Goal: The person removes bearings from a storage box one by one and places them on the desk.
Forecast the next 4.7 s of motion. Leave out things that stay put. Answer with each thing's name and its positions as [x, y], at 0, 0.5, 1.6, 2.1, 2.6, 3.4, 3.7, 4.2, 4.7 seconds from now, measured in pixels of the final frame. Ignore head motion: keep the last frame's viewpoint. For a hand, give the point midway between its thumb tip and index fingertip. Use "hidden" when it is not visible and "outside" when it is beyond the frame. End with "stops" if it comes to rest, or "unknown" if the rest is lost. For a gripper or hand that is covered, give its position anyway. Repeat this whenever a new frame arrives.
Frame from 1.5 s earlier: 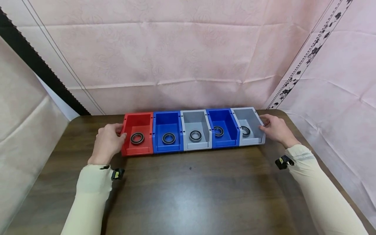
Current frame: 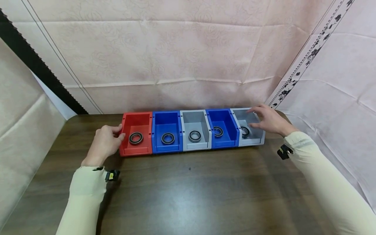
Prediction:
black and silver ball bearing: [244, 132] [244, 132] [244, 132] [244, 130] [244, 131] [245, 130] [245, 129] [247, 127] [251, 125]
right hand: [246, 120] [241, 122] [238, 128] [239, 132] [239, 133] [240, 133] [240, 132] [242, 131] [247, 129]

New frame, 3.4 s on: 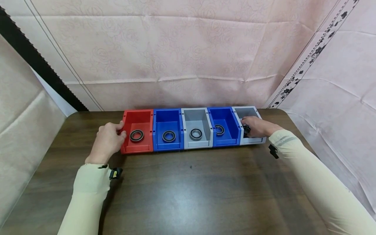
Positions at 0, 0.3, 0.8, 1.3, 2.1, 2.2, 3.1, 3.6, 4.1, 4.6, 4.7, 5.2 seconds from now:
black and silver ball bearing: [246, 129] [246, 128] [249, 126] [253, 124] [257, 129] [258, 130] [259, 139] [257, 145] [257, 151] [256, 154] stops
right hand: [241, 132] [241, 130] [244, 130] [248, 128] [253, 133] [253, 134] [254, 142] [252, 149] [252, 154] [251, 157] stops

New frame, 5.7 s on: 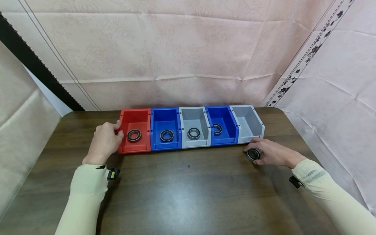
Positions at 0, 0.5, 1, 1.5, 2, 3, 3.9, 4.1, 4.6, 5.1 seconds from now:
right hand: [248, 158] [246, 152] [247, 143] [244, 134] [238, 130] [226, 125] [214, 128] stops

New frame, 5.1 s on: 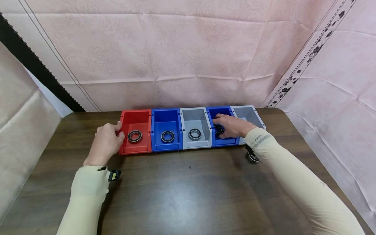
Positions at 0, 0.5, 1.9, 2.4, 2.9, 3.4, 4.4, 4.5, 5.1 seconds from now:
black and silver ball bearing: [219, 129] [218, 129] [219, 130] [221, 127] [225, 127] [228, 129] [230, 135] [231, 136] [232, 143]
right hand: [213, 130] [213, 131] [215, 132] [217, 132] [219, 130] [222, 133] [225, 139] [225, 140] [225, 147]

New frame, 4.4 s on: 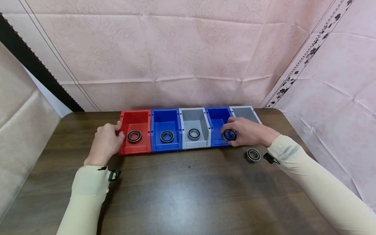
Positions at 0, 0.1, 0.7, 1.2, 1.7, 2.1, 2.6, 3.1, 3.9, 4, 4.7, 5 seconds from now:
black and silver ball bearing: [229, 135] [230, 136] [230, 143] [230, 147] [228, 152] [227, 154] [226, 155] stops
right hand: [224, 139] [224, 140] [224, 146] [224, 151] [222, 155] [221, 158] [219, 159] [219, 161] [219, 163] [219, 162] [218, 153] [216, 146]

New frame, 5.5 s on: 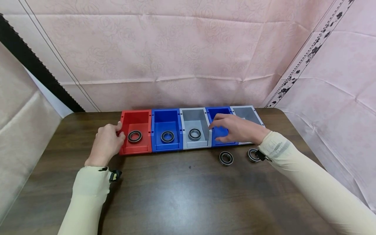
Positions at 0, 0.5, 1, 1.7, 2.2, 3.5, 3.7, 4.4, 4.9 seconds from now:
right hand: [211, 136] [204, 133] [197, 132] [192, 134] [190, 137] stops

